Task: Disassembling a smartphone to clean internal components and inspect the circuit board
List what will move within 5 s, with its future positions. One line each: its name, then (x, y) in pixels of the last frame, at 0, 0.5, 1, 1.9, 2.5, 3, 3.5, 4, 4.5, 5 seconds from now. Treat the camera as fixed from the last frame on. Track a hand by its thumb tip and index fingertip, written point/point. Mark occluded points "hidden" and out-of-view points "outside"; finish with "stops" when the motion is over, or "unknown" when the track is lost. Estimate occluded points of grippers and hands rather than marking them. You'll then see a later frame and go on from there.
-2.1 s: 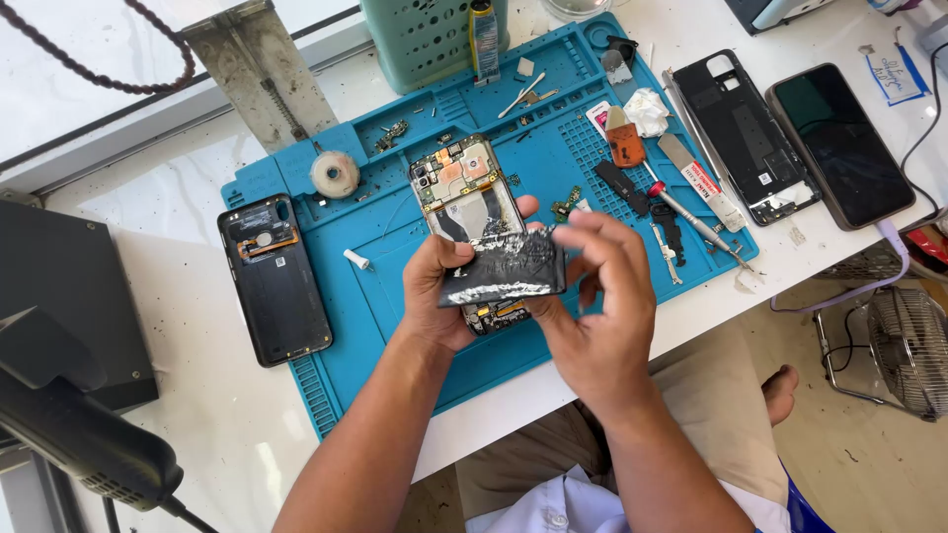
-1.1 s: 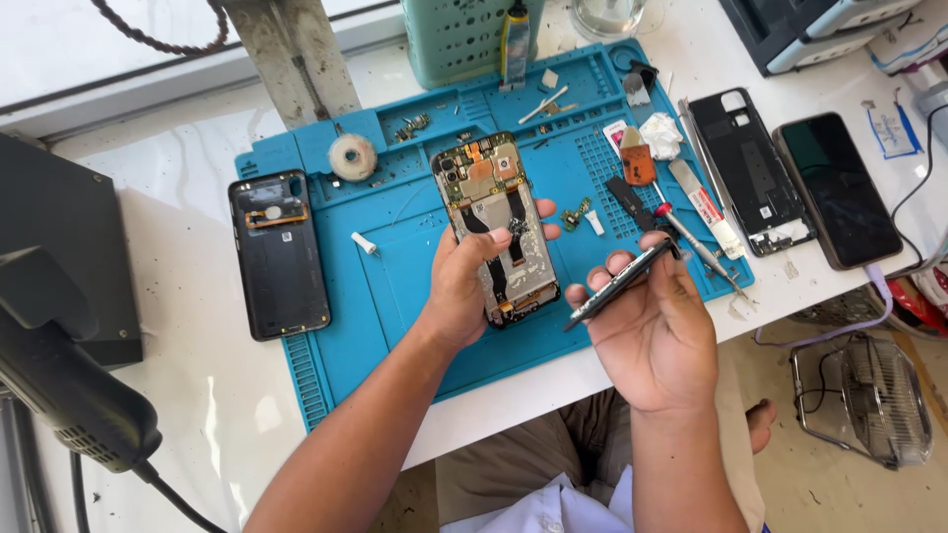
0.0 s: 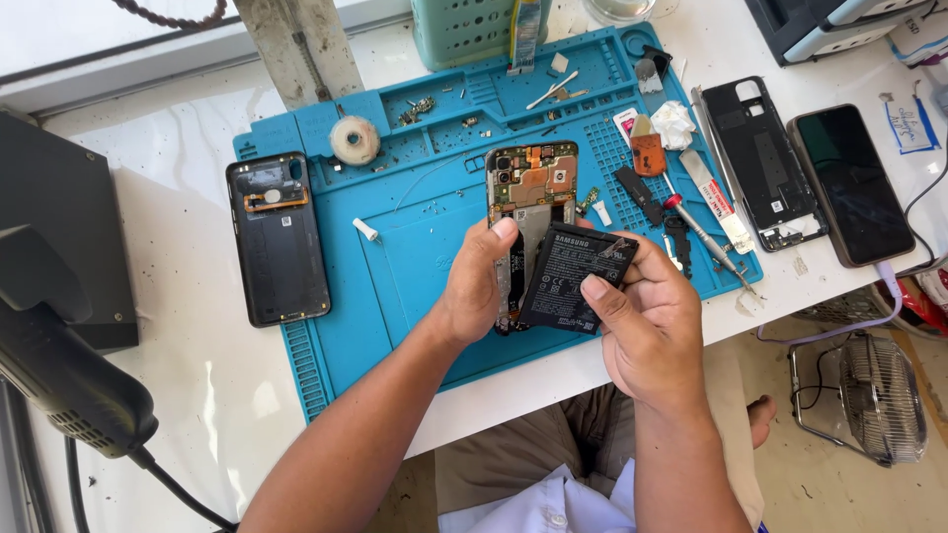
opened smartphone with exposed circuit board: (530, 231) (542, 242) (551, 247) (550, 251) (542, 251) (545, 254) (544, 253) (547, 255) (540, 242) (580, 224)
black Samsung phone battery: (578, 278) (556, 277) (554, 276) (549, 271) (541, 272) (542, 275) (541, 273) (543, 276) (540, 262) (573, 241)
left hand: (530, 232)/(560, 199) (506, 208)/(576, 198) (506, 195)/(598, 217) (573, 253)/(580, 266) (566, 249)/(567, 239) (528, 227)/(544, 234) (527, 220)/(546, 231) (532, 223)/(548, 235) (544, 210)/(556, 199) (558, 277)/(588, 232)
right hand: (588, 277)/(599, 240) (565, 276)/(581, 229) (563, 272)/(587, 230) (565, 276)/(602, 234) (596, 280)/(608, 246) (583, 280)/(606, 257) (577, 287)/(603, 265) (575, 286)/(611, 272) (567, 289)/(575, 250) (587, 268)/(593, 240)

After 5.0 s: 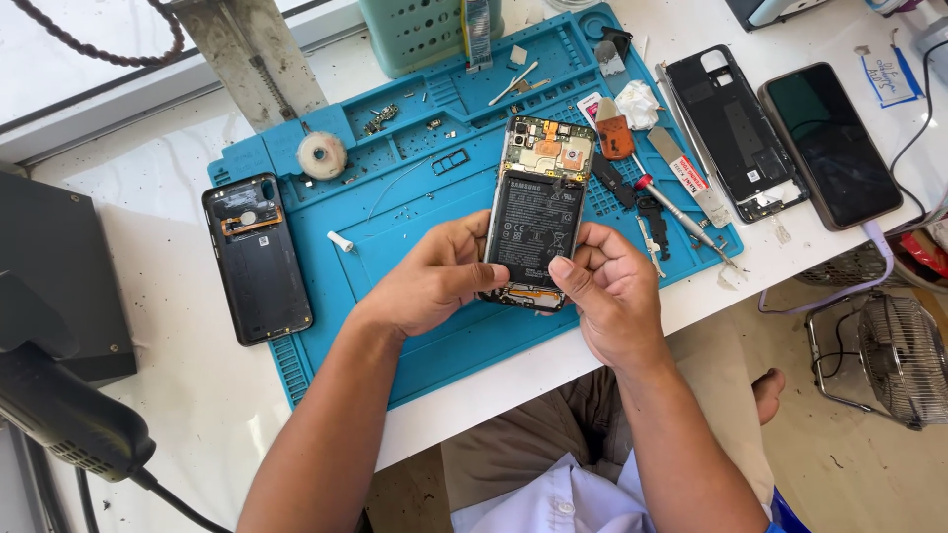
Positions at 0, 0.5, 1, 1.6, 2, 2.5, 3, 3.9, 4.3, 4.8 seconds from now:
opened smartphone with exposed circuit board: (538, 215) (536, 227) (552, 247) (523, 247) (512, 235) (513, 232) (463, 227) (469, 238) (461, 229) (491, 238)
black Samsung phone battery: (533, 232) (531, 247) (546, 268) (526, 262) (516, 248) (517, 246) (471, 241) (475, 253) (467, 247) (494, 254)
left hand: (517, 270)/(544, 223) (531, 260)/(535, 242) (550, 288)/(545, 278) (529, 294)/(553, 256) (516, 283)/(521, 196) (533, 288)/(545, 225) (482, 254)/(490, 188) (459, 224)/(489, 174) (448, 214)/(472, 167) (482, 237)/(505, 180)
right hand: (551, 258)/(557, 229) (554, 271)/(556, 260) (581, 257)/(576, 285) (553, 262)/(540, 266) (547, 276)/(547, 238) (540, 285)/(538, 240) (556, 294)/(559, 262) (548, 314)/(548, 305) (535, 332)/(534, 330) (564, 343)/(560, 346)

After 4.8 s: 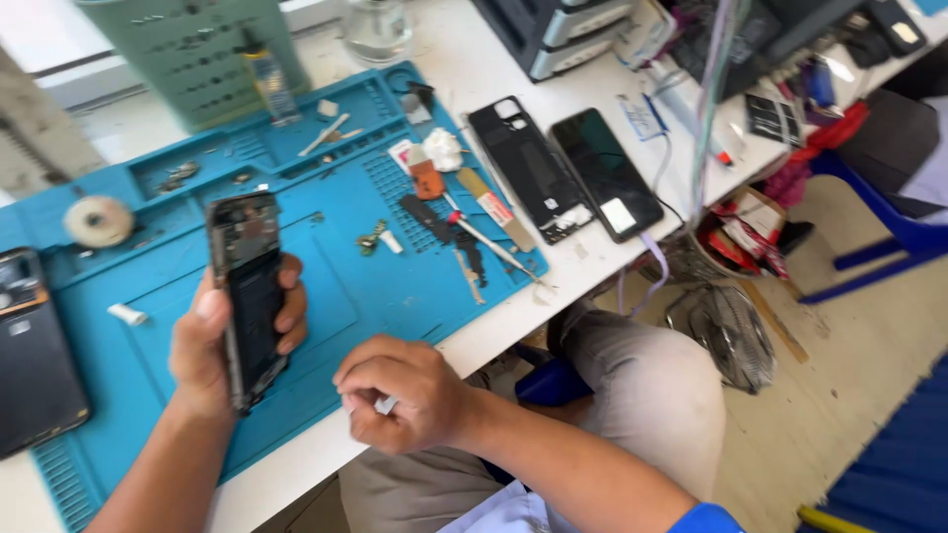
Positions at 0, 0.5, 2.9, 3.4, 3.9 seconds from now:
opened smartphone with exposed circuit board: (249, 299) (260, 301) (293, 284) stops
left hand: (223, 302)/(270, 239) (237, 302)/(274, 239) (321, 303)/(290, 218) (313, 321)/(300, 224) (298, 316)/(301, 223)
right hand: (354, 392)/(350, 396) (552, 285)/(548, 284) unknown

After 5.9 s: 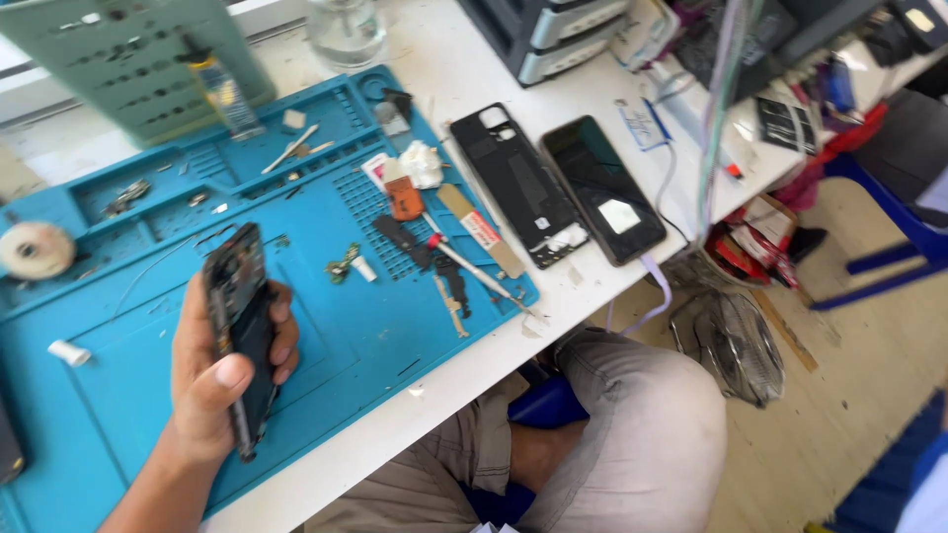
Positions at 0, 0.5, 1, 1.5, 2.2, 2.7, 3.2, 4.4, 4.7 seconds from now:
opened smartphone with exposed circuit board: (241, 338) (244, 338) (219, 355) (229, 346) (222, 356) (222, 352) (234, 349) (224, 355) (217, 350)
yellow toothbrush: hidden hidden (733, 344) (647, 268) outside outside outside outside (405, 274)
left hand: (238, 358)/(258, 269) (246, 367)/(248, 258) (160, 348)/(236, 271) (181, 330)/(244, 268) (182, 341)/(239, 277) (179, 337)/(242, 275) (193, 331)/(245, 271) (174, 339)/(244, 275) (182, 319)/(241, 322)

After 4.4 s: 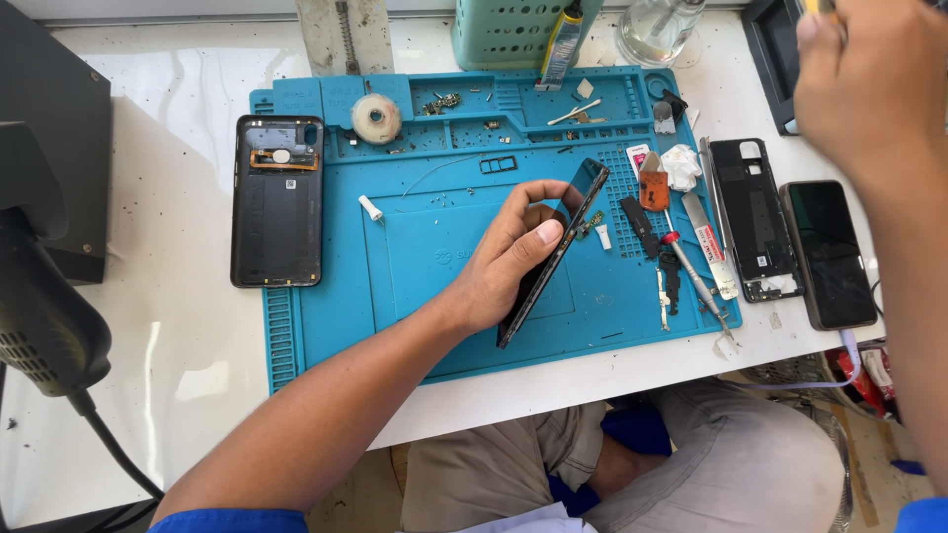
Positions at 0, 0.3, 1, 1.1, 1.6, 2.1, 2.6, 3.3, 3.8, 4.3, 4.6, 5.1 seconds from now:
opened smartphone with exposed circuit board: (552, 255) (551, 249) (557, 247) (553, 248) (555, 248) (552, 248) (554, 249) (557, 252) (557, 250) (557, 253) (544, 244) (531, 238)
yellow toothbrush: (813, 9) (722, 250) (648, 262) (636, 281) (638, 284) (637, 279) (643, 270) (644, 277) (650, 264) (658, 260) (663, 292) (658, 282)
left hand: (554, 225)/(577, 199) (557, 213)/(565, 235) (554, 212)/(567, 185) (553, 213)/(569, 195) (554, 213)/(562, 186) (553, 212)/(565, 188) (554, 214)/(565, 188) (558, 216)/(568, 188) (557, 218)/(569, 191) (557, 219)/(577, 199) (540, 207)/(569, 195) (527, 195)/(588, 217)
right hand: (816, 28)/(833, 38) (725, 270)/(735, 229) (687, 286)/(665, 250) (664, 300)/(651, 259) (673, 299)/(655, 261) (679, 292)/(655, 257) (685, 288)/(657, 255) (686, 290)/(660, 260) (686, 292)/(661, 257) (683, 290)/(665, 250) (684, 326)/(675, 277) (661, 342)/(681, 272)

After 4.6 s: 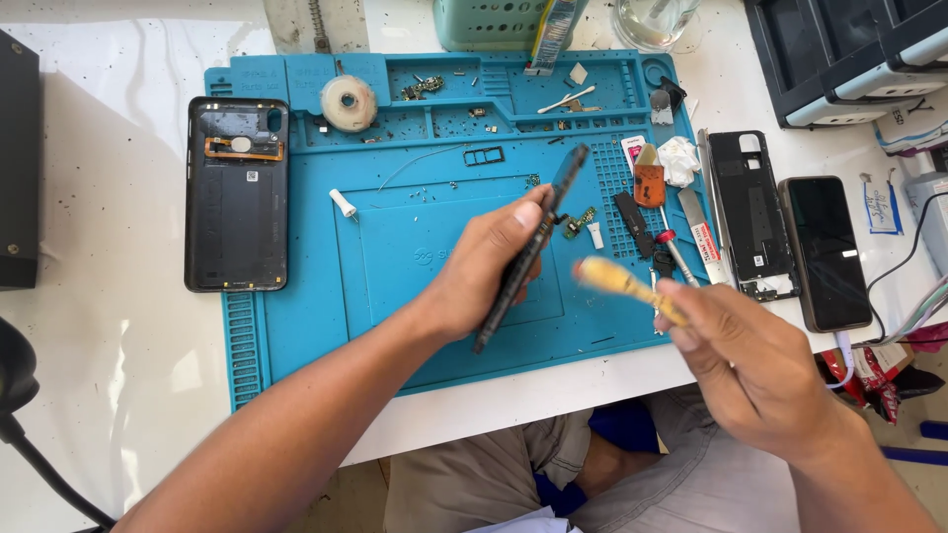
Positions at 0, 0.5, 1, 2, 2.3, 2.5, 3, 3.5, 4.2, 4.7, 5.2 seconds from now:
opened smartphone with exposed circuit board: (530, 247) (517, 241) (540, 265) (551, 274) (557, 279) (558, 280) (556, 278) (556, 279) (556, 279) (553, 276) (538, 253)
yellow toothbrush: (659, 303) (653, 292) (618, 302) (622, 314) (667, 301) (664, 313) (622, 336) (622, 347) (632, 334) (629, 332) (609, 355)
left hand: (526, 208)/(558, 193) (512, 193)/(578, 218) (547, 218)/(565, 247) (554, 232)/(574, 232) (559, 241)/(580, 217) (562, 242)/(584, 256) (562, 238)/(559, 274) (565, 242)/(568, 267) (561, 240)/(557, 273) (557, 238)/(571, 211) (536, 216)/(540, 260)
right hand: (680, 340)/(673, 288) (655, 356)/(679, 281) (637, 364)/(636, 312) (646, 370)/(641, 316) (671, 363)/(685, 312) (669, 375)/(683, 320) (644, 384)/(641, 338) (653, 402)/(644, 346) (659, 392)/(648, 335) (654, 390)/(645, 332) (627, 415)/(627, 355)

